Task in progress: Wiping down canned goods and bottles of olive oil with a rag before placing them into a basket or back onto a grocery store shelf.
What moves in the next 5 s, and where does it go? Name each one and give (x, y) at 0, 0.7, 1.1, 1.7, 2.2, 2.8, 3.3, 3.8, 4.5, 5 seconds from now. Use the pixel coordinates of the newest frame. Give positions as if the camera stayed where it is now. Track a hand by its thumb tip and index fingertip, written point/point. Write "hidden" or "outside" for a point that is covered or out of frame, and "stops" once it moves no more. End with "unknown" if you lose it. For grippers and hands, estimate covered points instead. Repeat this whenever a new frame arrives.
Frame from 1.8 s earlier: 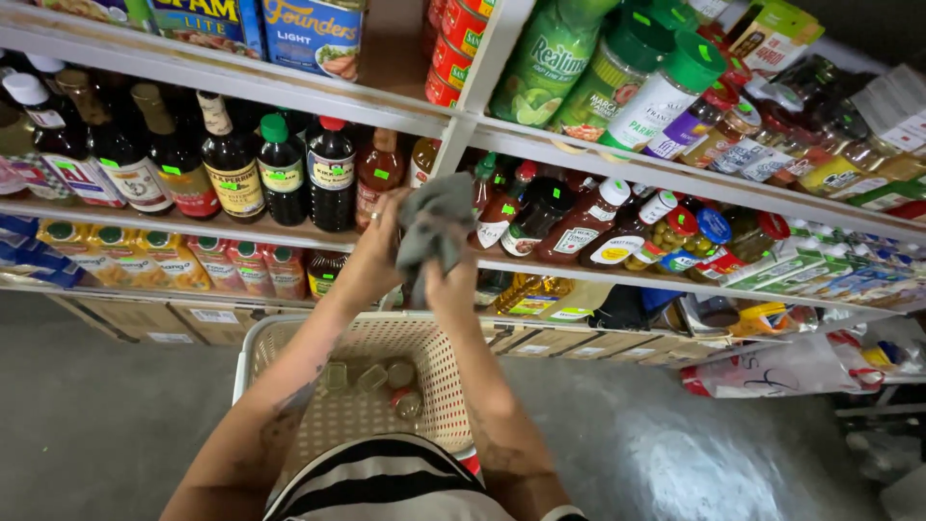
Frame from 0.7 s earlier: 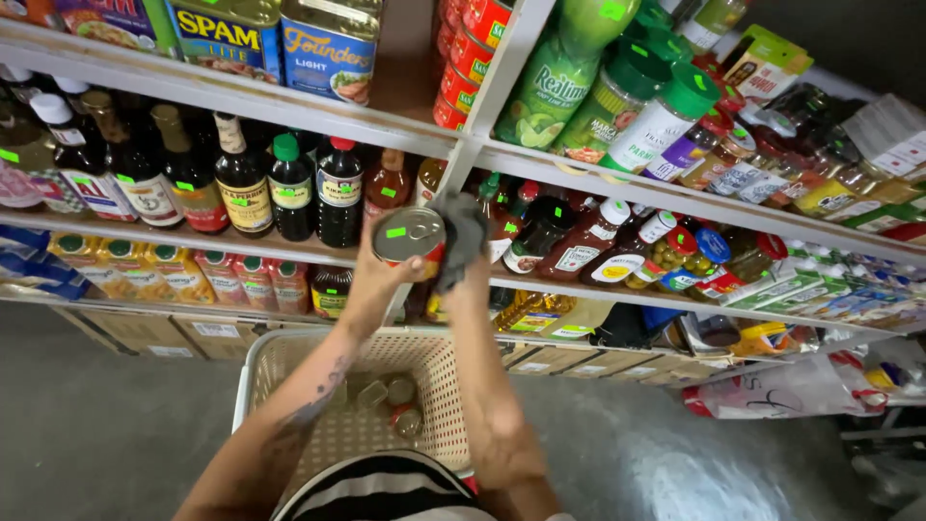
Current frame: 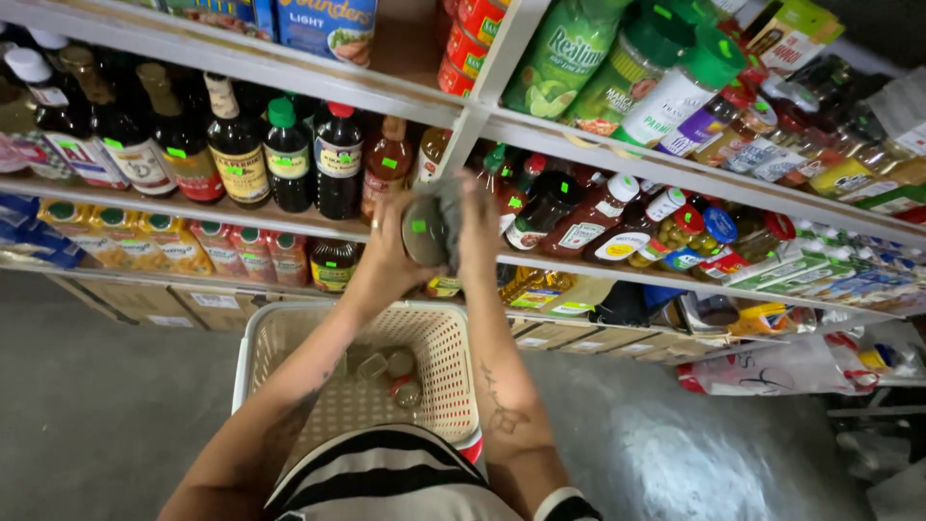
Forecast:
grey rag: (450, 220) (404, 180) (438, 237) (461, 231) (457, 217) (421, 252) (415, 244) (426, 235) (526, 86) (502, 78)
round red can: (424, 232) (398, 219) (405, 198) (422, 232) (402, 211) (395, 197) (392, 193) (398, 120) outside outside
left hand: (445, 272)/(415, 192) (418, 259)/(412, 202) (423, 214)/(382, 182) (430, 243)/(411, 211) (427, 250)/(382, 171) (408, 229)/(377, 165) (412, 232)/(372, 162) (435, 170)/(366, 77) outside outside
right hand: (466, 187)/(458, 173) (392, 200)/(410, 176) (436, 247)/(427, 219) (478, 208)/(452, 196) (453, 210)/(473, 187) (410, 259)/(428, 240) (407, 252)/(423, 233) (419, 189)/(454, 117) (517, 1)/outside (497, 2)/outside

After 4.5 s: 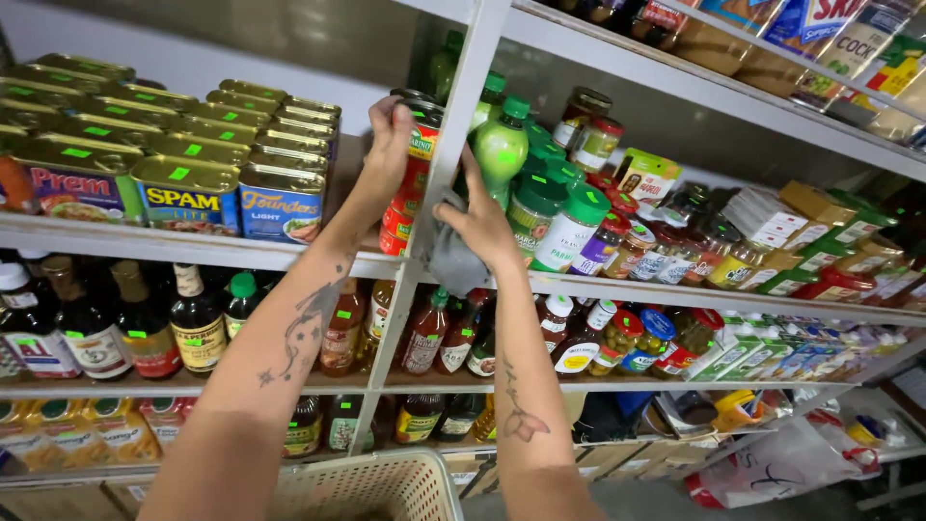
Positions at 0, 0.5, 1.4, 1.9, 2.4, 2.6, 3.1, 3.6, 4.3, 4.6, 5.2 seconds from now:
grey rag: (456, 260) (437, 259) (426, 267) (416, 273) (453, 315) (377, 471) outside outside outside outside (351, 454)
round red can: (418, 124) (426, 132) (423, 139) (413, 148) stops
round red can: outside outside outside outside outside outside outside outside outside outside (348, 441)
left hand: (409, 115)/(398, 100) (413, 152)/(410, 122) (388, 161)/(392, 153) (385, 177)/(382, 168) (390, 334)/(385, 318) (351, 490)/(350, 471) outside outside outside outside (334, 422)/(363, 406)
right hand: (437, 212)/(462, 143) (424, 215)/(472, 158) (415, 229)/(449, 210) (404, 233)/(438, 200) (468, 301)/(475, 279) (376, 462)/(379, 463) outside outside outside outside (352, 413)/(364, 376)

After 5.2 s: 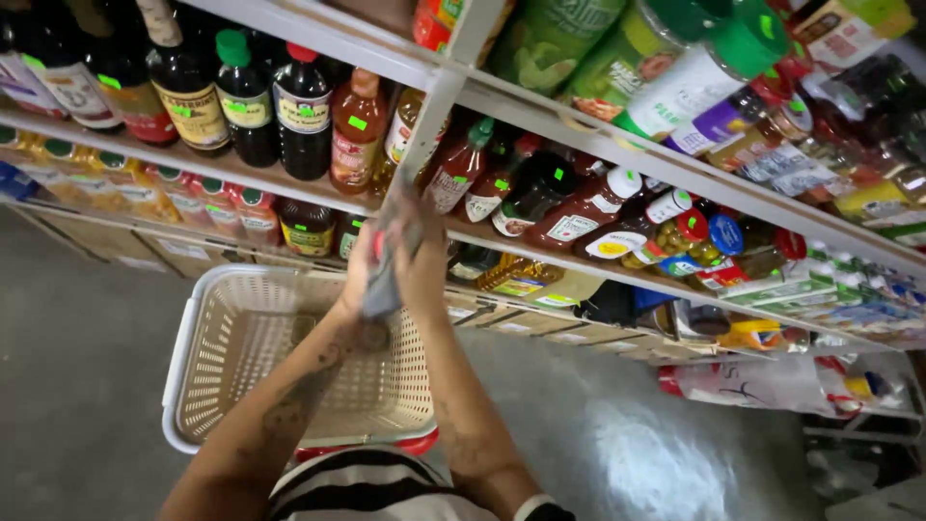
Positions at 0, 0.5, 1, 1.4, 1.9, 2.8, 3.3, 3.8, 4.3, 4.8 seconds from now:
grey rag: (385, 268) (424, 266) (457, 268) (471, 204) (472, 201) (460, 157) outside outside outside outside
round red can: (379, 246) (460, 204) (485, 201) (449, 162) (450, 178) (403, 121) outside outside outside hidden
left hand: (367, 223)/(399, 214) (429, 188)/(455, 162) (472, 234)/(461, 153) (423, 183)/(424, 157) (441, 209)/(420, 157) (452, 172)/(402, 75) outside outside outside outside
right hand: (392, 226)/(413, 189) (488, 210)/(486, 186) (466, 220)/(507, 164) (506, 218)/(524, 153) (516, 167)/(474, 129) (438, 191)/(436, 149) outside outside outside outside

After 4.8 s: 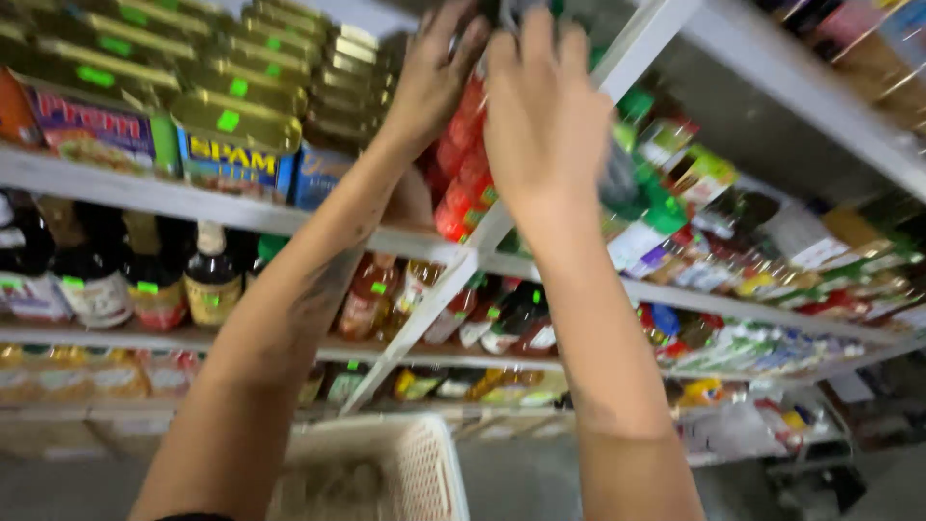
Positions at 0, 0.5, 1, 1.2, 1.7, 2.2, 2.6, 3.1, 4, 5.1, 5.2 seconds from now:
grey rag: (615, 171) (406, 479) (410, 501) (397, 511) (397, 520) (416, 480) (466, 361) (464, 339) (448, 305) (467, 312) (468, 296)
round red can: (368, 478) (368, 478) (368, 478) (376, 483) (377, 508) (389, 425) (409, 380) (434, 342) (431, 350) (441, 343) (445, 347)
left hand: (481, 28)/outside (398, 421)/(395, 417) outside outside outside/(362, 508) (389, 477)/(374, 398) (418, 413)/(375, 323) (454, 365)/(420, 315) (438, 374)/(416, 305) (446, 365)/(414, 299) (453, 383)/(419, 304)
right hand: (513, 82)/(512, 64) (387, 449)/(393, 433) (378, 494)/(376, 484) (371, 497)/(374, 469) outside/(378, 485) (412, 450)/(403, 407) (479, 350)/(479, 338) (475, 355)/(486, 324) (433, 331)/(432, 304) (481, 308)/(449, 298) (484, 309)/(459, 297)

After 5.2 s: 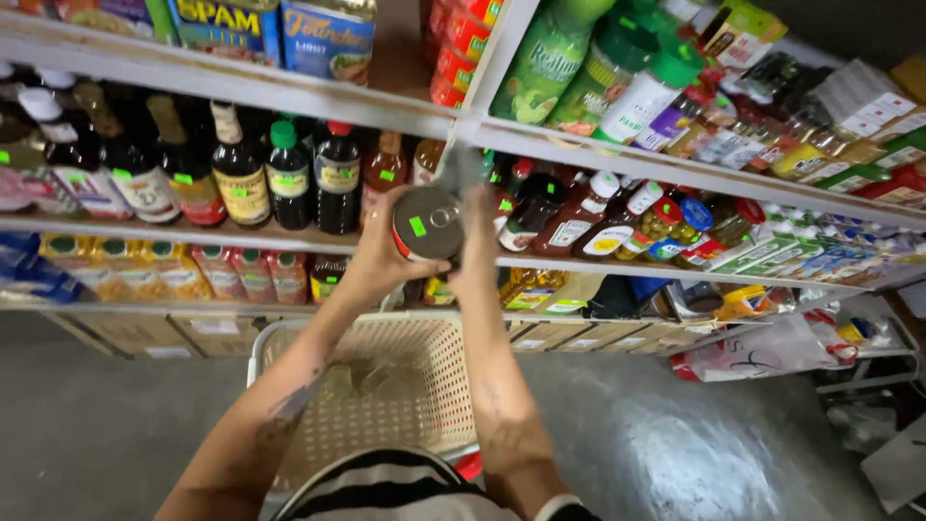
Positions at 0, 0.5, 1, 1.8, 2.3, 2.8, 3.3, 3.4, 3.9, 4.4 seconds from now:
grey rag: (464, 181) (467, 117) outside outside outside (409, 69) (469, 397) (463, 406) (509, 418) (478, 323)
round red can: (428, 224) (421, 138) outside outside outside hidden hidden hidden hidden hidden
white plastic basket: (369, 398) (369, 398) (369, 398) (369, 398) (369, 398) (369, 398) (335, 421) (325, 425) (382, 422) (362, 413)
left hand: (445, 267)/(407, 186) (434, 200)/(386, 91) outside outside outside unknown
right hand: (480, 194)/(457, 184) (498, 112)/(466, 106) outside outside outside (432, 94)/(432, 37) (461, 405)/(481, 374) (457, 411)/(476, 386) (503, 414)/(522, 398) (488, 292)/(498, 267)

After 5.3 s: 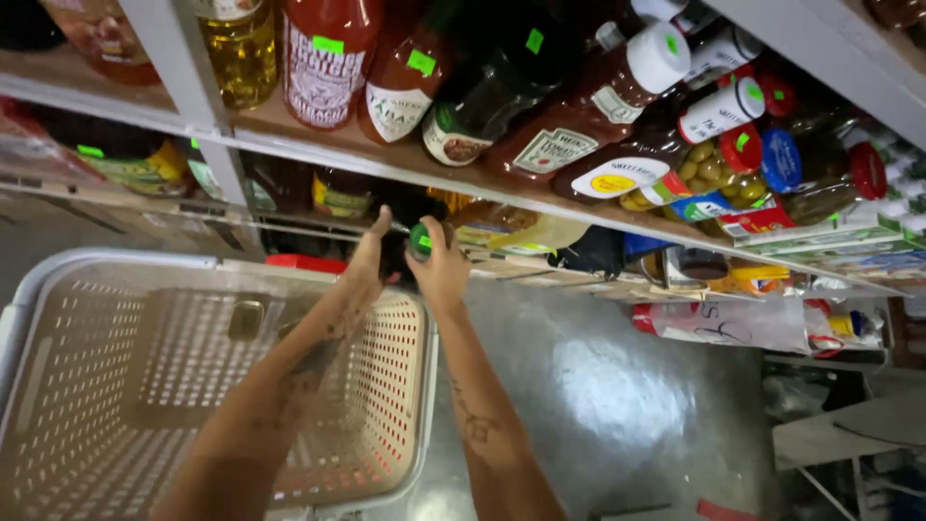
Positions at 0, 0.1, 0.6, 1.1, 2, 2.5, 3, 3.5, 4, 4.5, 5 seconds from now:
grey rag: (396, 265) (398, 272) (405, 397) (312, 472) (343, 377) (342, 265) (334, 281) (339, 303) (324, 446) outside (252, 487)
dark bottle with green cap: (409, 220) (413, 227) (429, 321) (299, 413) (305, 395) stops
amber bottle with yellow cap: (343, 191) (343, 191) (343, 191) (343, 191) (343, 191) (342, 184) (333, 207) (337, 225) (320, 298) (194, 434) (232, 413)
left hand: (383, 207)/(411, 232) (385, 211)/(415, 231) (359, 336)/(398, 326) (294, 407)/(322, 416) (307, 299)/(303, 306) (344, 207)/(308, 145) (304, 182)/(289, 202) (342, 204)/(312, 198) (307, 309)/(283, 284) (171, 427)/(188, 420) (238, 394)/(260, 394)
right hand: (406, 245)/(427, 216) (407, 254)/(429, 227) (416, 372)/(452, 356) (313, 427)/(329, 395) (361, 339)/(359, 321) (353, 203)/(380, 158) (318, 228)/(364, 195) (331, 254)/(370, 229) (308, 380)/(355, 354) (186, 487)/(223, 437) (251, 425)/(233, 395)

